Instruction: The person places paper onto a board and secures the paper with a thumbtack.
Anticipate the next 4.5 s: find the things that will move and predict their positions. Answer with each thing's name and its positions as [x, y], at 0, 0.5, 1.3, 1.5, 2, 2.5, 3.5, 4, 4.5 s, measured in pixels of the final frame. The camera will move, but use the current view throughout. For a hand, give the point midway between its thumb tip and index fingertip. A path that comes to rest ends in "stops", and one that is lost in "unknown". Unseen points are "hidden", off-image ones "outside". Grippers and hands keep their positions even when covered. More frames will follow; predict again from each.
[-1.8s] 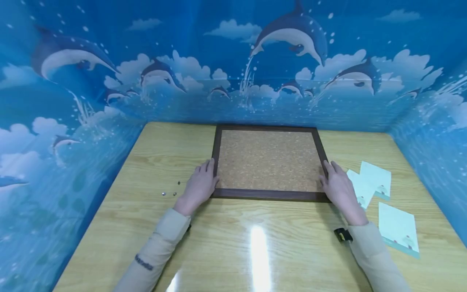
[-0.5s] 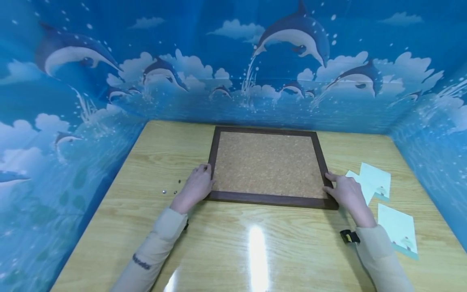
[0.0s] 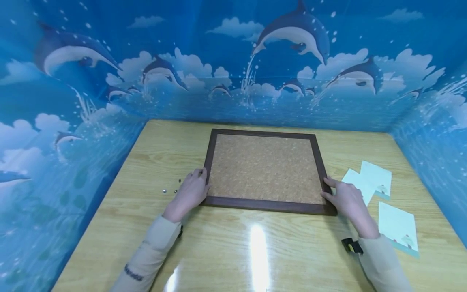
cork board with dark frame: [266, 169] [265, 174] [264, 183] [263, 186] [263, 192] stops
left hand: [207, 176] [204, 182] [201, 192] [200, 196] [198, 203] [198, 206] [199, 199] stops
right hand: [322, 186] [323, 193] [324, 203] [324, 205] [326, 214] [327, 218] [372, 182] [371, 188] [370, 182]

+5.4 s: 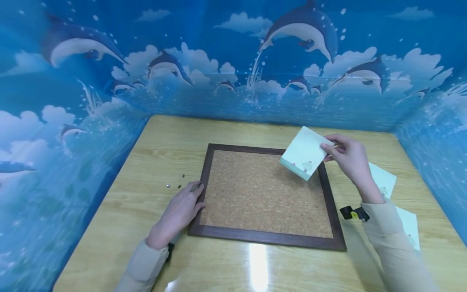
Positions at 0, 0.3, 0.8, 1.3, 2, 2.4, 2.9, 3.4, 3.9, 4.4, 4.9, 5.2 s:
pale green note paper: [306, 153] [263, 161] [231, 180] [226, 182] stops
small metal thumbtack: [168, 186] [168, 186] [168, 186] [168, 186] [168, 186] [168, 186] [168, 186] [168, 185] [167, 178] [194, 167] [224, 157] [228, 161]
left hand: [203, 194] [207, 189] [219, 192] [221, 201] [220, 201] [214, 192] [171, 179] [168, 184] [166, 177] [193, 165] [223, 155] [228, 160]
right hand: [322, 141] [275, 147] [239, 164] [234, 167] [231, 171] [229, 182] stops

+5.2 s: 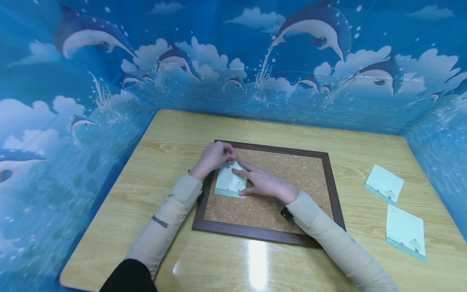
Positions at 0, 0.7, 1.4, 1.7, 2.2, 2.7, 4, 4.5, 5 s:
left hand: [234, 157] [235, 160] [232, 162] [230, 160] [231, 161] [231, 161] [236, 190] unknown
right hand: [235, 182] [236, 182] [236, 182] [236, 182] [235, 182] [236, 182] [394, 197] unknown

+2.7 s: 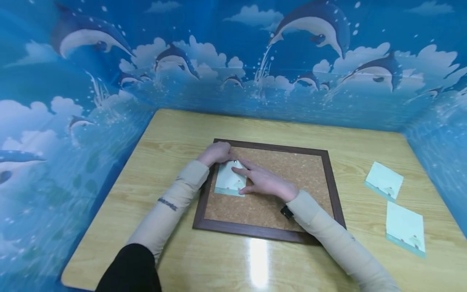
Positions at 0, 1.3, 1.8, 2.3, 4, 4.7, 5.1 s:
pale green note paper: [405, 229] [405, 229] [408, 229] [411, 229] hidden [390, 193] [330, 168]
left hand: [230, 159] [236, 189] unknown
right hand: [235, 180] [394, 194] unknown

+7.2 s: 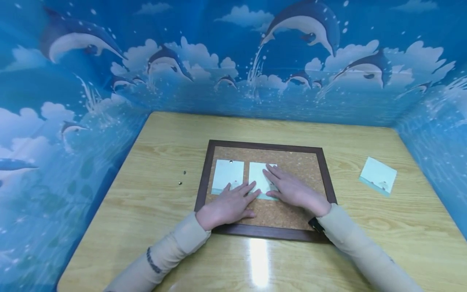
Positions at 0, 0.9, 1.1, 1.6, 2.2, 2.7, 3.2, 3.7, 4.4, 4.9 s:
small metal thumbtack: [180, 183] [180, 183] [180, 183] [180, 184] [194, 175] [233, 164] [263, 160] [262, 164] stops

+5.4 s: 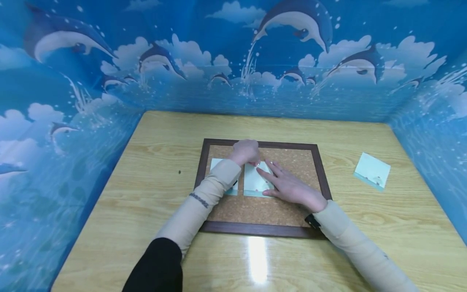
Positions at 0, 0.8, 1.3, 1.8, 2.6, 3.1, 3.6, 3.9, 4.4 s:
pale green note paper: [372, 171] [372, 171] [372, 171] [373, 172] [373, 172] [367, 168] [330, 164] [304, 175] [297, 180]
left hand: [253, 163] [257, 167] [261, 188] [258, 200] stops

